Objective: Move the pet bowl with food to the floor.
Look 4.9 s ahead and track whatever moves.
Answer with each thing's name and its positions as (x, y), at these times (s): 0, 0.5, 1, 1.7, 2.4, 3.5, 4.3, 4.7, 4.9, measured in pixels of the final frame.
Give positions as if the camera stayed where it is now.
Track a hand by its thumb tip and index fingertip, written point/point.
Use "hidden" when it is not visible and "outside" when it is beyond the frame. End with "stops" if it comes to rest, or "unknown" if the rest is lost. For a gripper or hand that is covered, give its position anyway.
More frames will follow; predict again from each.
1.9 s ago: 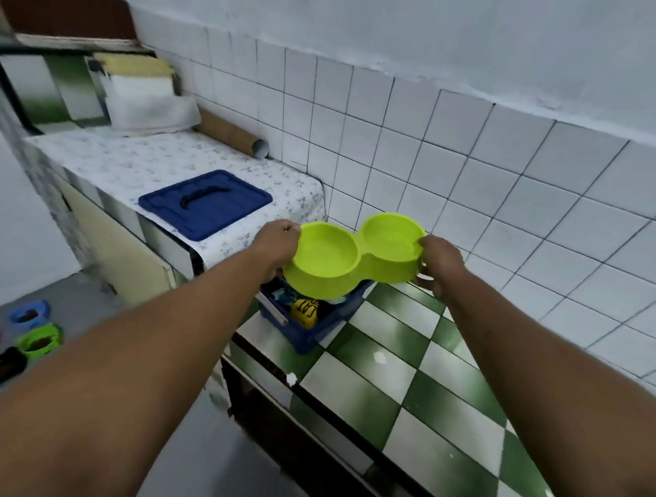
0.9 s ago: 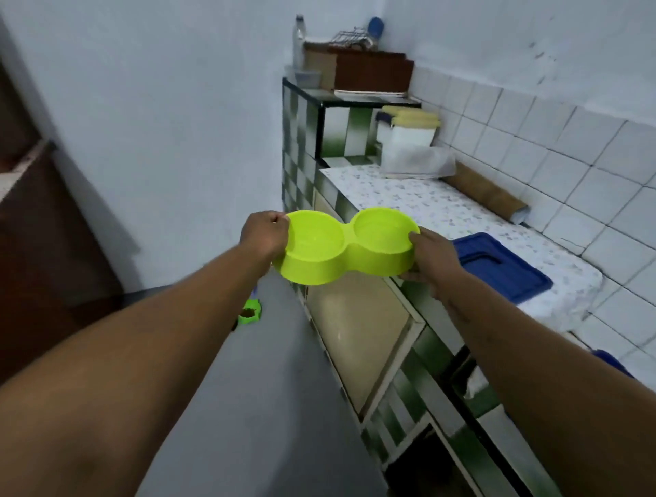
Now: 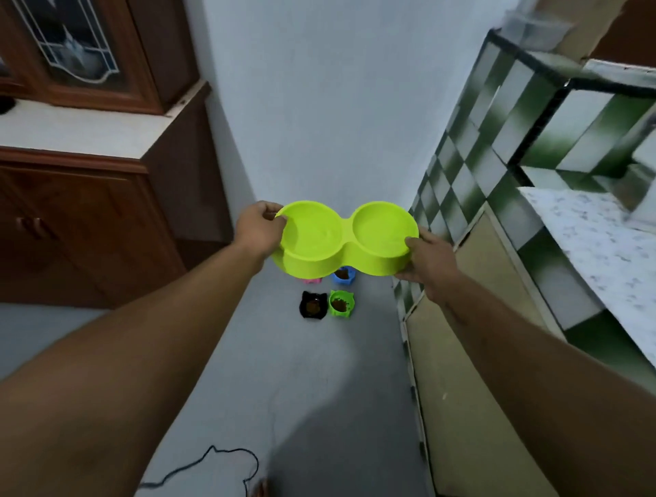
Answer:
lime green double pet bowl: (346, 239) (304, 194) (285, 207) (270, 257) (273, 276) (276, 286) stops
left hand: (282, 217)/(282, 212) (250, 185)/(251, 179) (243, 214)/(241, 207) (246, 271)/(243, 263) (257, 291)/(253, 286) (266, 303)/(261, 298) (266, 293)/(259, 292) (279, 253)/(277, 250) (284, 234)/(282, 230)
right hand: (405, 240)/(407, 227) (352, 194)/(355, 185) (320, 198)/(318, 190) (294, 243)/(288, 236) (289, 258)/(287, 256) (290, 271)/(286, 264) (286, 271)/(289, 264) (294, 249)/(296, 241) (303, 229)/(304, 221)

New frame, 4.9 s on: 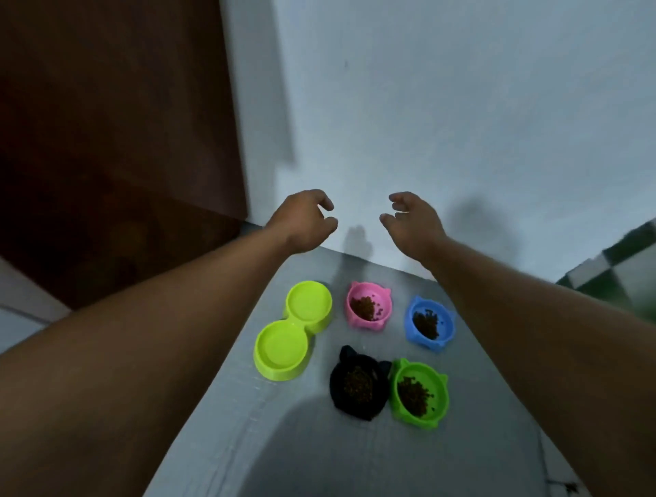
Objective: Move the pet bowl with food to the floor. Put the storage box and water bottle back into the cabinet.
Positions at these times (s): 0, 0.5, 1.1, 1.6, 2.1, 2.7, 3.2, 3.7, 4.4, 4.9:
left hand: (332, 220)/(330, 210) outside unknown
right hand: (381, 217)/(388, 201) outside unknown

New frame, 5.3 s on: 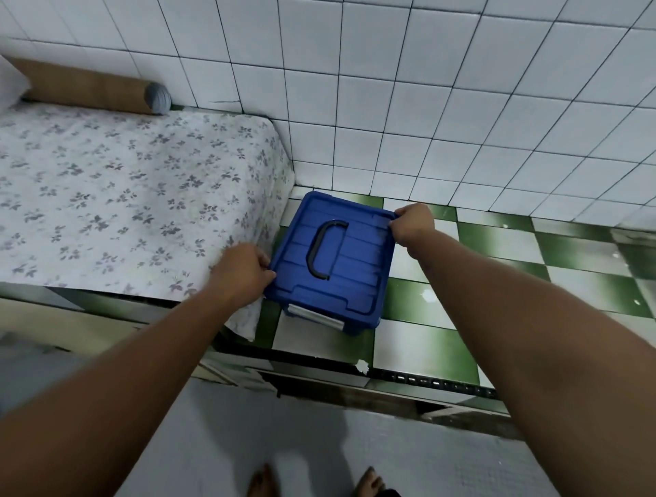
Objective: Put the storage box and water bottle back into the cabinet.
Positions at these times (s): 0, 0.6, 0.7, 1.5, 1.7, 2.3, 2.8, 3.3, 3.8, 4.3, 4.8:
blue lid with black handle: (333, 256) (327, 261) stops
gray plastic latch clip: hidden hidden hidden hidden hidden (354, 184) (352, 196) (336, 197) (329, 197) (329, 202) (331, 204)
left hand: (272, 270)/(266, 266) (270, 289)/(262, 278) (270, 290)/(263, 279) (272, 288)/(266, 289) (272, 287)/(266, 287) (300, 281)/(275, 276) (300, 285)/(280, 279) (299, 285)/(280, 278) (299, 283)/(280, 276) (297, 285)/(280, 284) (292, 282)/(275, 283)
right hand: (399, 231)/(393, 232) (386, 226)/(384, 218) (381, 220)/(386, 224) (363, 217)/(360, 219) (362, 220)/(360, 225) (369, 188)/(363, 187) (344, 198)/(344, 202) (336, 196)/(341, 201) (336, 199)/(341, 209) (334, 204)/(341, 215) (339, 207)/(342, 213)

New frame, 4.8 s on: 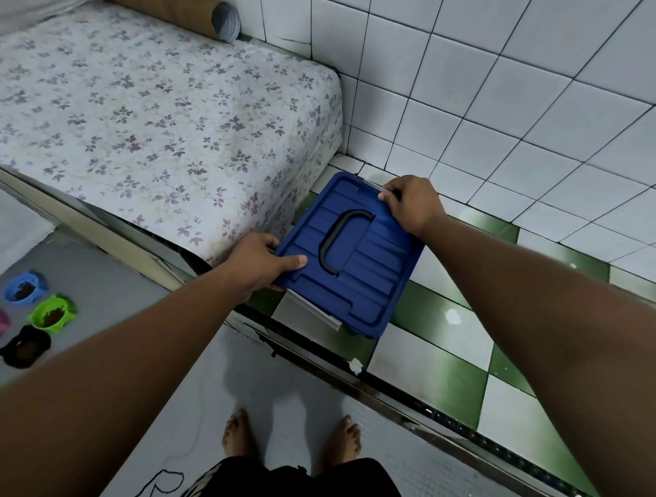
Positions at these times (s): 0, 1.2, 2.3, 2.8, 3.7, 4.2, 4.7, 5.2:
blue lid with black handle: (350, 252) (347, 251) (348, 253) (349, 266) (318, 455) outside (312, 420) (335, 378)
blue plastic storage box: (326, 314) (326, 314) (339, 314) (343, 318) outside outside (302, 447) (324, 402)
gray plastic latch clip: (375, 187) (372, 185) (374, 191) (413, 242) (413, 492) outside (360, 442) (371, 391)
left hand: (306, 260)/(290, 254) (301, 298)/(277, 269) (308, 283)/(282, 267) (284, 262)/(271, 250) (257, 380)/(258, 358) (254, 447)/(258, 431) (273, 382)/(286, 370) (301, 355)/(312, 349)
right hand: (383, 192)/(385, 200) (383, 190)/(383, 192) (381, 200)/(388, 198) (409, 243)/(415, 247) (407, 486)/outside outside (360, 444)/(357, 446) (368, 394)/(367, 393)

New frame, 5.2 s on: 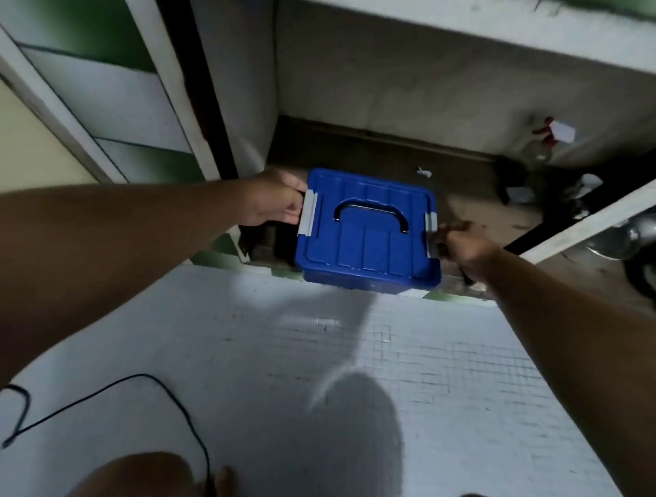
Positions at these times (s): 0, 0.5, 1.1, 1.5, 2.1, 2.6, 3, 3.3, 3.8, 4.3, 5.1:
blue lid with black handle: (370, 227) (350, 207) (360, 204) stops
blue plastic storage box: (365, 271) (343, 249) (354, 236) stops
gray plastic latch clip: (432, 234) (405, 212) (408, 208) stops
left hand: (295, 212)/(310, 200) (303, 194)/(301, 182) (341, 183)/(338, 171) (408, 170)/(403, 168) unknown
right hand: (428, 241)/(425, 240) (402, 221)/(402, 217) (407, 191)/(411, 189) (517, 191)/(499, 181) unknown

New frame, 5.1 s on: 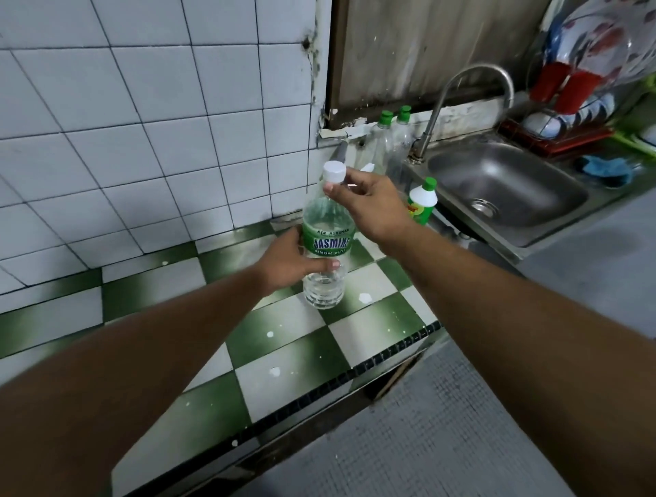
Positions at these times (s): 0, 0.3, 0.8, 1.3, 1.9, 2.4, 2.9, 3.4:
clear water bottle with green label: (327, 240) (269, 267) (62, 469) outside outside outside (180, 475) (175, 489)
left hand: (341, 268)/(329, 235) (290, 300)/(271, 255) outside/(95, 415) outside outside outside/(169, 494) (190, 492)/(175, 470) outside/(163, 484)
right hand: (329, 187)/(326, 176) (256, 206)/(256, 191) outside outside outside outside/(156, 486) (168, 473)/(171, 455) outside/(179, 469)

